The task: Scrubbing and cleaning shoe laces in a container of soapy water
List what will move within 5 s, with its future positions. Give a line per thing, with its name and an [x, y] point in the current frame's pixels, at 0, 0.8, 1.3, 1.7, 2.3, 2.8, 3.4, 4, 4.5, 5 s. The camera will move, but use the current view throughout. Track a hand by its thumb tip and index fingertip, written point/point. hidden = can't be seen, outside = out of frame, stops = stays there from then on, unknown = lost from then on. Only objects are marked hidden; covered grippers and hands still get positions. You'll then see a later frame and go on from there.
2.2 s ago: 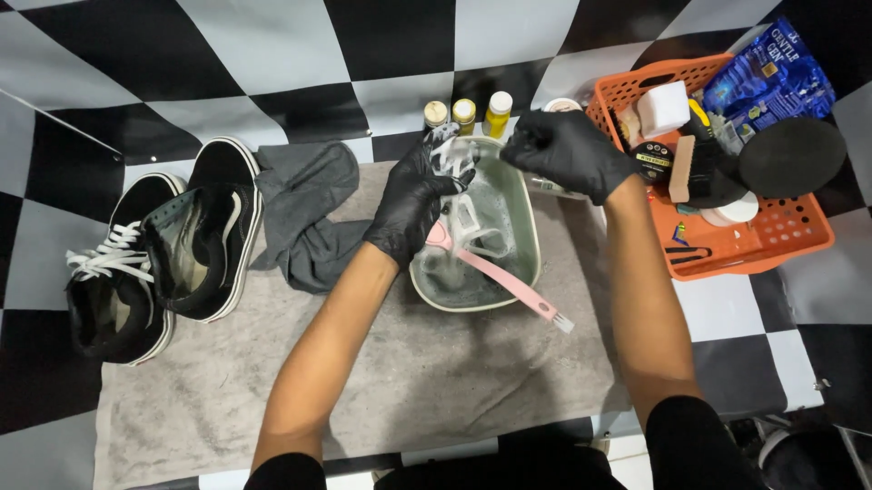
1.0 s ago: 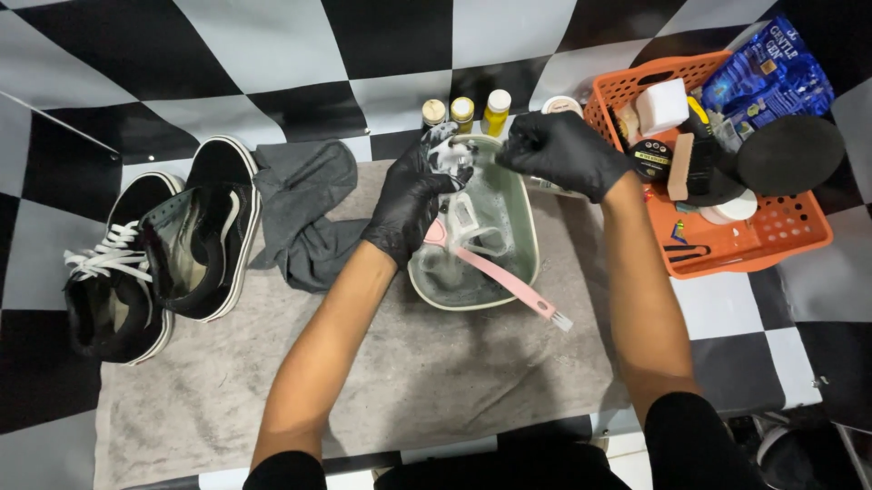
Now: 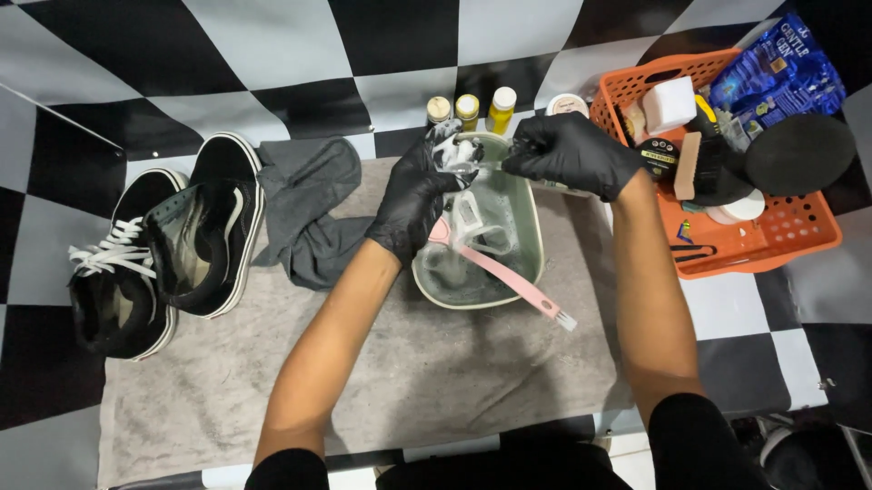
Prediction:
small clear toothbrush: [495, 165] [496, 144] [495, 145] [495, 156] [497, 147] [496, 144] [495, 161] [496, 146] stops
right hand: [512, 168]/[520, 155] [509, 153]/[520, 143] [508, 156]/[519, 144] [510, 158]/[521, 145] [512, 156]/[521, 140] [515, 159]/[521, 143] [512, 165]/[520, 152] [512, 147]/[523, 138] stops

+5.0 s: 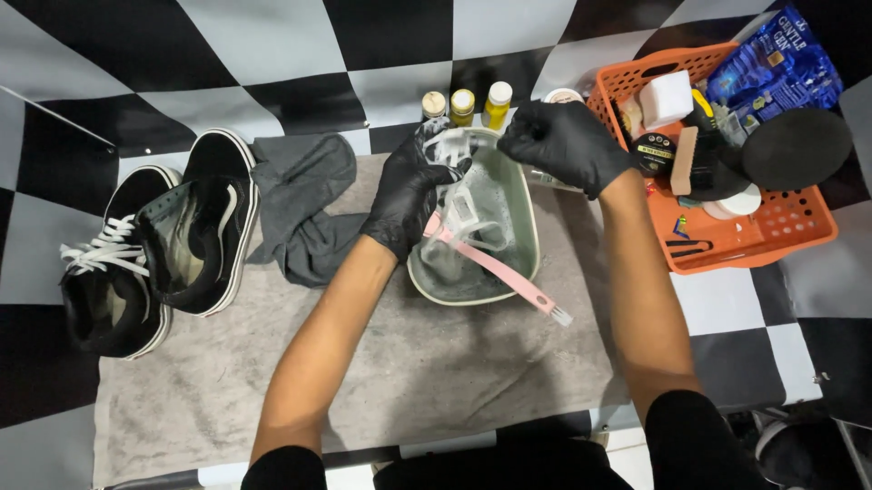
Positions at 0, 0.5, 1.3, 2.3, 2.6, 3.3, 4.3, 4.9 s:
small clear toothbrush: [488, 143] [489, 139] [491, 140] [490, 141] [487, 156] [493, 139] [496, 152] [493, 161]
left hand: [470, 169]/[446, 117] [472, 169]/[450, 116] [468, 169]/[446, 119] [471, 167]/[447, 119] [473, 169]/[446, 116] [475, 171]/[454, 125] [481, 172]/[465, 133] [478, 172]/[463, 133]
right hand: [506, 148]/[514, 135] [503, 148]/[511, 129] [508, 149]/[518, 135] [505, 152]/[515, 133] [503, 159]/[513, 144] [503, 147]/[522, 138] [514, 158]/[523, 137] [512, 164]/[524, 153]

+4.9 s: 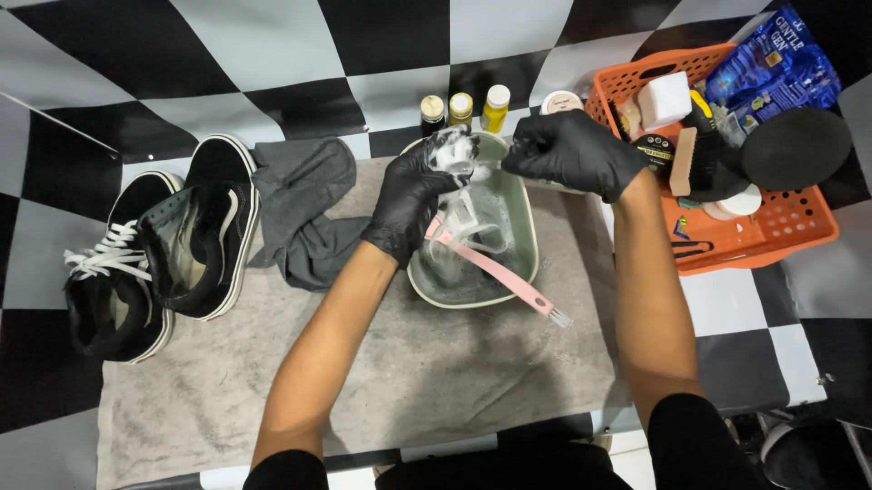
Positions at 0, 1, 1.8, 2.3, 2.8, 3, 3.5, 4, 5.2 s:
small clear toothbrush: [490, 163] [488, 145] [488, 154] [495, 147] [492, 158] [489, 161] [486, 161] [488, 142] [490, 154]
left hand: [476, 175]/[460, 136] [472, 169]/[458, 130] [477, 171]/[458, 127] [465, 156]/[456, 131] [476, 176]/[464, 131] [473, 176]/[459, 132] [470, 184]/[462, 133] [467, 179]/[458, 129] [473, 168]/[454, 129]
right hand: [509, 166]/[521, 155] [505, 147]/[521, 142] [505, 161]/[517, 149] [518, 148]/[529, 139] [510, 163]/[520, 149] [507, 163]/[517, 149] [503, 163]/[512, 148] [507, 152]/[518, 136] [507, 161]/[517, 145]

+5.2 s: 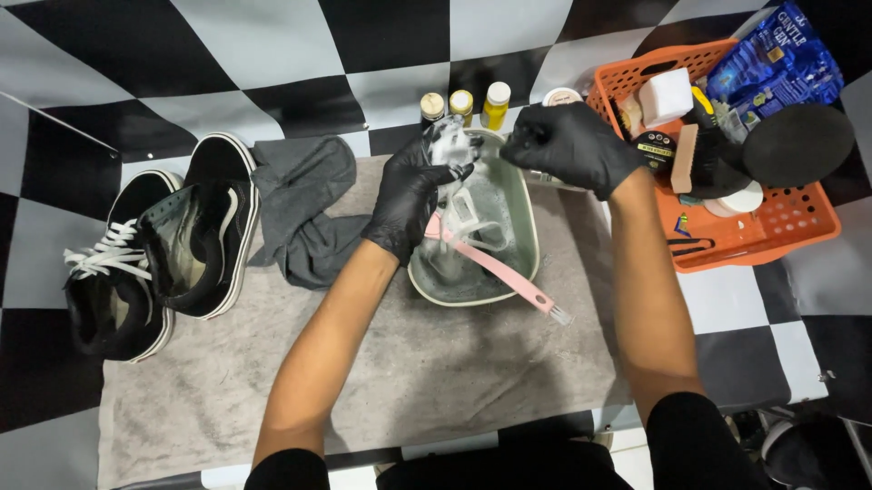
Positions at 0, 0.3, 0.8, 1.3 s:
right hand: [508, 159]/[518, 143] [508, 148]/[520, 134] [504, 150]/[518, 138] [510, 148]/[538, 154]

